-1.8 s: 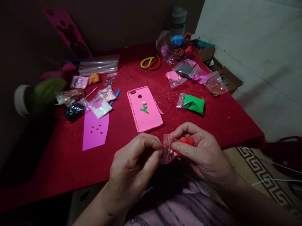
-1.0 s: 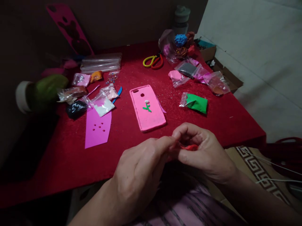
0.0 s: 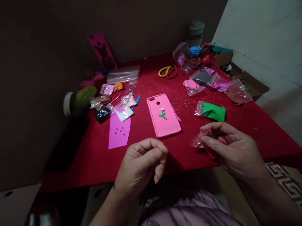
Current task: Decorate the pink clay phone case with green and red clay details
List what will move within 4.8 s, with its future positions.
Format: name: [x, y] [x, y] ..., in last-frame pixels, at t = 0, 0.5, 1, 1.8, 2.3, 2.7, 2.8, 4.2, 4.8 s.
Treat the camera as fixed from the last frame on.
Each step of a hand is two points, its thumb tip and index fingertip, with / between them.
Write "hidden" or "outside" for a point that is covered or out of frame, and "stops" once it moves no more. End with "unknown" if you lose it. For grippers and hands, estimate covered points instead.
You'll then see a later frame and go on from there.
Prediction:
small plastic bag of red clay: [204, 143] [204, 145] [203, 144] [195, 131] [201, 137] stops
tiny piece of red clay: hidden hidden hidden hidden hidden [172, 152] [171, 153] [167, 155] [151, 150]
left hand: [163, 148]/[167, 153] [151, 142]/[159, 150] [150, 145]/[155, 148] [150, 143]/[159, 153] [162, 155]/[162, 166] [161, 153]/[161, 150] [163, 155]/[161, 150] [163, 159]/[167, 159] [152, 148]/[154, 153]
right hand: [199, 136]/[202, 129] [200, 139]/[202, 131] [200, 138]/[202, 131] [195, 151]/[189, 143] [168, 160]/[160, 165] [171, 152]/[170, 154] [170, 152]/[170, 155] [165, 155]/[168, 160] [168, 151]/[168, 158]

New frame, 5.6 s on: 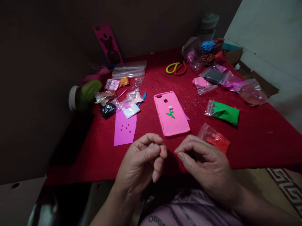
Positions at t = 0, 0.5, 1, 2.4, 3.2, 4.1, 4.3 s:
left hand: [161, 147]/[163, 143] [163, 153]/[163, 144] [165, 160]/[164, 149] [150, 149]/[154, 141] [148, 158]/[150, 147] [105, 137]/[106, 133] [108, 135]/[108, 131]

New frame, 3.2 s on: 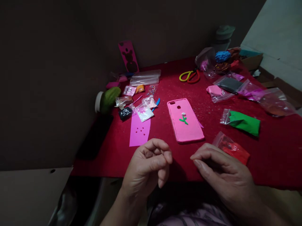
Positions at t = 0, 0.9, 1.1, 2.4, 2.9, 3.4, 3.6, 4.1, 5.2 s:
left hand: [166, 159]/[167, 148] [126, 136]/[127, 133] [128, 134]/[128, 131] [132, 131]/[133, 127] [146, 138]/[149, 137] [152, 140]/[152, 140] [152, 139]/[152, 140] [140, 132]/[140, 133] [137, 130]/[138, 129]

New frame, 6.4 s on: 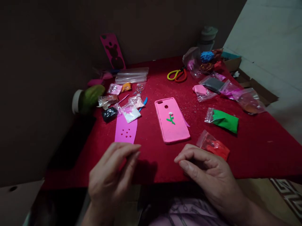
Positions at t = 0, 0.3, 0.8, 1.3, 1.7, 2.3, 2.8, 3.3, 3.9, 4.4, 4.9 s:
small plastic bag of red clay: [214, 146] [214, 146] [214, 146] [214, 146] [214, 146] [216, 149] [217, 159] [217, 168] [219, 161] [216, 157] [213, 166]
left hand: [136, 154]/[140, 150] [169, 179]/[176, 169] [168, 172]/[176, 174] [170, 171]/[176, 169] [166, 163]/[172, 162] [189, 149]/[192, 151] [216, 160]/[225, 163] [213, 161]/[218, 167] [219, 168]/[220, 173] [213, 168]/[213, 170] [202, 167]/[212, 172]
right hand: [180, 161]/[177, 166] [173, 169]/[174, 178] [174, 169]/[173, 180] [174, 167]/[178, 179] [188, 172]/[184, 174] [205, 149]/[207, 128] [211, 152]/[209, 145] [209, 155]/[206, 152] [214, 160]/[210, 144] [209, 160]/[213, 132] [214, 153]/[208, 156]

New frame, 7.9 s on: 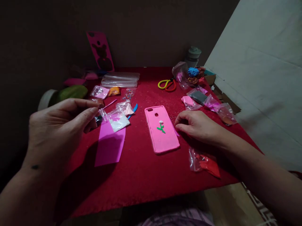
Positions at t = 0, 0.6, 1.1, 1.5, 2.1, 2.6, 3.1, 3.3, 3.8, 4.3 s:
thin pink sculpting tool: [176, 130] [176, 130] [175, 128] [171, 117] [173, 115] [161, 118] [112, 145] [72, 130] [40, 131] [87, 146]
right hand: [180, 125]/[175, 127] [180, 127]/[177, 128] [175, 123]/[178, 126] [173, 122]/[175, 118] [178, 118]/[180, 122] [166, 124]/[168, 126] [156, 126]/[160, 133] [175, 109]/[177, 117] [175, 121]/[174, 124] [175, 123]/[174, 126]

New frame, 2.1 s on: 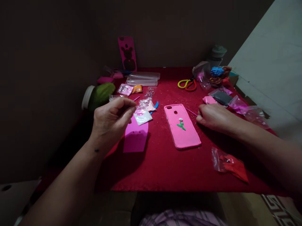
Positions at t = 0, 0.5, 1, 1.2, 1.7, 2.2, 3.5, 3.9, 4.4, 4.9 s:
thin pink sculpting tool: [194, 114] [189, 113] [154, 129] [125, 114] [101, 113] [122, 132] [126, 136] [126, 136] [124, 136] [131, 130]
left hand: [135, 109]/[137, 107] [152, 117]/[155, 114] [153, 117]/[160, 129] [118, 103]/[131, 115] [125, 123]/[126, 121] [136, 132]/[132, 133] [139, 136]/[135, 142] [138, 137]/[134, 142] [138, 136]/[134, 141] [153, 130]/[149, 133]
right hand: [199, 117]/[201, 121] [195, 119]/[197, 121] [188, 119]/[191, 125] [202, 106]/[204, 113] [201, 118]/[199, 121] [200, 120]/[199, 122] [197, 120]/[197, 123] [198, 119]/[196, 122] [198, 119]/[197, 122] [198, 116]/[196, 121]

